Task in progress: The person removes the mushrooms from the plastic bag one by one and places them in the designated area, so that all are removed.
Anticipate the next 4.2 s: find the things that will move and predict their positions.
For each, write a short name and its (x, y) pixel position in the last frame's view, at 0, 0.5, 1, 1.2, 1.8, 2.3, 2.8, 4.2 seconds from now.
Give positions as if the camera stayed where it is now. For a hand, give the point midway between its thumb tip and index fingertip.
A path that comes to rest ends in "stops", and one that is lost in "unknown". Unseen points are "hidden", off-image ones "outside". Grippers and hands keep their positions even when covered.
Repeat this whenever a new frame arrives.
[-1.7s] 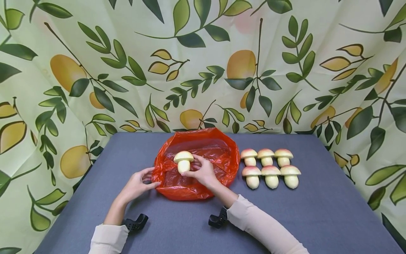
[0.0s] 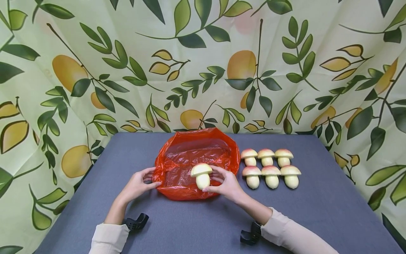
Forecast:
toy mushroom with cream stem: (202, 175) (212, 178) (220, 179) (223, 179) (236, 180) (242, 185) (249, 191) (258, 198)
right hand: (208, 179) (218, 182) (228, 183) (231, 184) (243, 184) (250, 190) (257, 195) (266, 204)

